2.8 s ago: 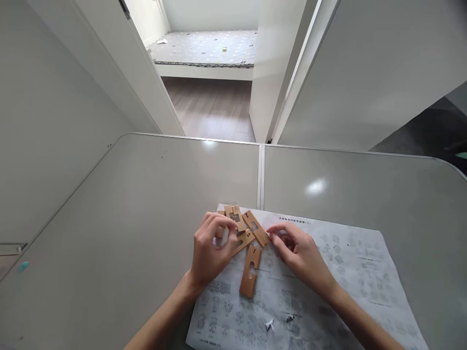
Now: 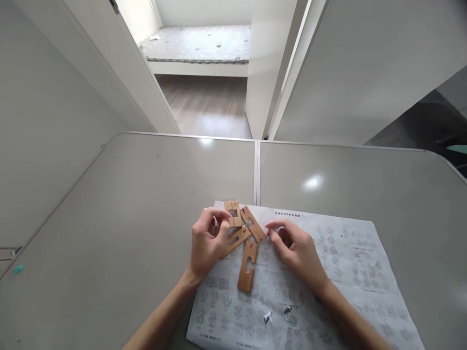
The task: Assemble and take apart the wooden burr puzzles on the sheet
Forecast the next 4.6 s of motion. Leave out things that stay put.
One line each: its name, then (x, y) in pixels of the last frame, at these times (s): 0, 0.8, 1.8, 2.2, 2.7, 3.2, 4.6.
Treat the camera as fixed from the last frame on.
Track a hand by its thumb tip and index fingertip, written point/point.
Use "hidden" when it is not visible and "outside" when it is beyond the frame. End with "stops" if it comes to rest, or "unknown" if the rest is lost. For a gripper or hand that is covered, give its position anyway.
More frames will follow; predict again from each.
short notched wooden block: (215, 221) (215, 221) (207, 215) (185, 219) (200, 221) (216, 206) (229, 225)
short notched wooden block: (236, 214) (236, 214) (234, 213) (234, 216) (236, 214) (236, 219) (235, 229)
left hand: (225, 217)/(228, 220) (234, 220)/(228, 200) (221, 228)/(209, 204) (172, 196)/(203, 217) (197, 198)/(214, 215) (213, 205)/(226, 215) (225, 219)/(232, 209)
right hand: (271, 229)/(266, 230) (268, 226)/(263, 229) (242, 224)/(234, 210) (235, 226)/(225, 206) (230, 227)/(233, 203) (231, 234)/(235, 207) (230, 247)/(225, 220)

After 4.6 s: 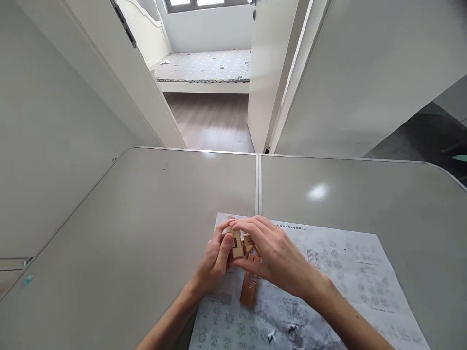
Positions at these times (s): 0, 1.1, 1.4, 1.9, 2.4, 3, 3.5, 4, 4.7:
short notched wooden block: (233, 239) (233, 254) (236, 248) (238, 237) (234, 236) (233, 238) (229, 228) (208, 215) (211, 216)
short notched wooden block: (239, 244) (242, 246) (250, 255) (242, 243) (238, 242) (238, 246) (231, 234) (211, 216) (214, 218)
short notched wooden block: (231, 218) (231, 218) (231, 218) (231, 218) (231, 218) (231, 218) (231, 218) (231, 218) (254, 222)
left hand: (229, 234)/(236, 223) (245, 251)/(244, 231) (242, 248)/(243, 230) (237, 242)/(242, 226) (234, 239)/(238, 228) (232, 242)/(239, 231) (239, 248)/(231, 220) (217, 224)/(209, 208) (223, 227)/(212, 209)
right hand: (234, 262)/(229, 235) (242, 243)/(236, 243) (244, 242)/(250, 246) (245, 232)/(246, 234) (243, 235)/(246, 237) (242, 238)/(249, 242) (244, 228)/(242, 227) (233, 244)/(226, 222) (261, 200)/(250, 226)

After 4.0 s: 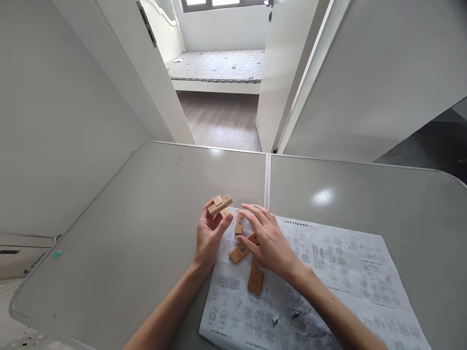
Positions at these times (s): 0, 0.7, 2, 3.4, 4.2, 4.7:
short notched wooden block: (220, 205) (223, 206) (300, 177) (296, 181) (293, 178) (305, 183)
short notched wooden block: (222, 207) (225, 208) (302, 185) (294, 190) (300, 188) (305, 191)
short notched wooden block: (239, 224) (265, 212) (320, 189) (303, 188) (305, 184) (308, 184)
left hand: (229, 213)/(220, 200) (234, 216)/(223, 200) (302, 202)/(316, 165) (292, 202)/(304, 175) (308, 210)/(304, 176) (316, 221)/(318, 177)
right hand: (241, 234)/(236, 213) (273, 192)/(260, 216) (324, 177)/(348, 222) (298, 186)/(303, 205) (322, 181)/(316, 190) (314, 190)/(322, 211)

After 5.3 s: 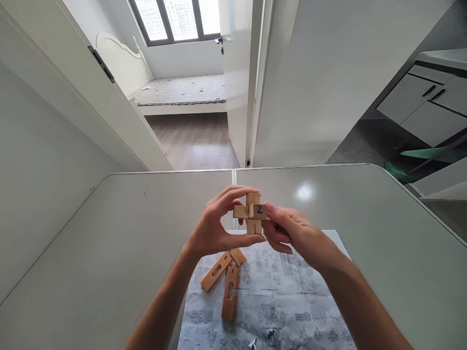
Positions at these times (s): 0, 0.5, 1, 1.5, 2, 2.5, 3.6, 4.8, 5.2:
short notched wooden block: (246, 212) (311, 229) (315, 234) (314, 234) (317, 240) stops
short notched wooden block: (253, 214) (312, 229) (315, 235) (315, 235) (317, 241) stops
short notched wooden block: (257, 211) (310, 227) (314, 232) (314, 234) (318, 241) stops
flat wooden slat with closed slot: (216, 271) (216, 271) (216, 271) (216, 271) (216, 271) (216, 271) (218, 268) (199, 247) (200, 247)
flat wooden slat with side notch: (231, 293) (231, 293) (231, 293) (231, 293) (231, 293) (231, 293) (233, 300) (228, 299) (226, 302)
left hand: (269, 242)/(265, 197) (221, 217)/(222, 215) (210, 221)/(213, 223) (210, 222)/(212, 224) (215, 228)/(217, 232) (217, 257)/(216, 259) (221, 266)/(216, 271) (200, 241)/(206, 246) (200, 243)/(207, 247)
right hand: (264, 200)/(279, 233) (317, 231)/(325, 255) (320, 236)/(324, 258) (321, 240)/(336, 268) (327, 253)/(333, 281) (255, 313)/(252, 307) (237, 320)/(233, 280) (222, 293)/(207, 287) (218, 292)/(206, 296)

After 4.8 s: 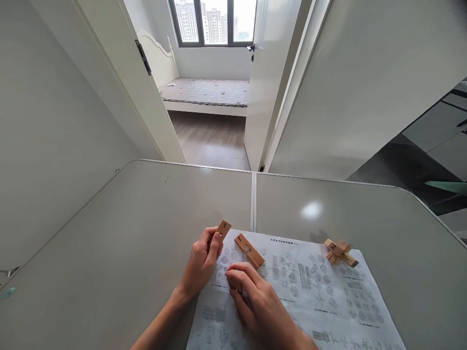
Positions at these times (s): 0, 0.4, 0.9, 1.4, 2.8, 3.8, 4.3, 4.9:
flat wooden slat with closed slot: (218, 239) (218, 239) (217, 238) (219, 238) (230, 238) (236, 240) (230, 238) (232, 238)
left hand: (220, 233)/(223, 239) (220, 236)/(223, 241) (215, 235)/(224, 241) (215, 236)/(225, 241) (227, 256)/(235, 227) (230, 256)/(240, 229) (224, 250)/(234, 228) (225, 251)/(237, 229)
right hand: (237, 289)/(224, 280) (233, 288)/(222, 289) (253, 256)/(254, 246) (249, 259)/(255, 257) (255, 258)/(245, 255) (251, 262)/(240, 260) (247, 268)/(247, 284) (246, 271)/(252, 291)

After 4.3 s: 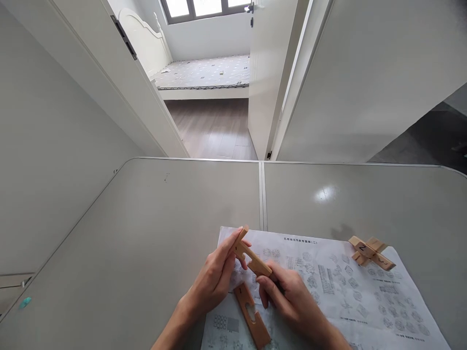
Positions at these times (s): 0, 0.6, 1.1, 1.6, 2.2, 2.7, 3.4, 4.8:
flat wooden slat with side notch: (255, 261) (256, 262) (253, 258) (252, 254) (256, 251) (256, 252) (260, 253) (235, 232)
flat wooden slat with closed slot: (237, 243) (239, 244) (248, 247) (255, 252) (260, 256) (260, 256) (263, 258) (233, 239)
left hand: (231, 255)/(241, 230) (233, 256)/(244, 231) (241, 262)/(255, 238) (246, 270)/(262, 242) (248, 265)/(252, 256) (248, 264)/(254, 255) (248, 265)/(257, 254) (229, 242)/(238, 251)
right hand: (258, 275)/(259, 291) (258, 278)/(265, 299) (259, 276)/(266, 298) (259, 273)/(264, 292) (257, 274)/(265, 291) (257, 274)/(262, 289) (256, 276)/(254, 282) (248, 297)/(254, 299)

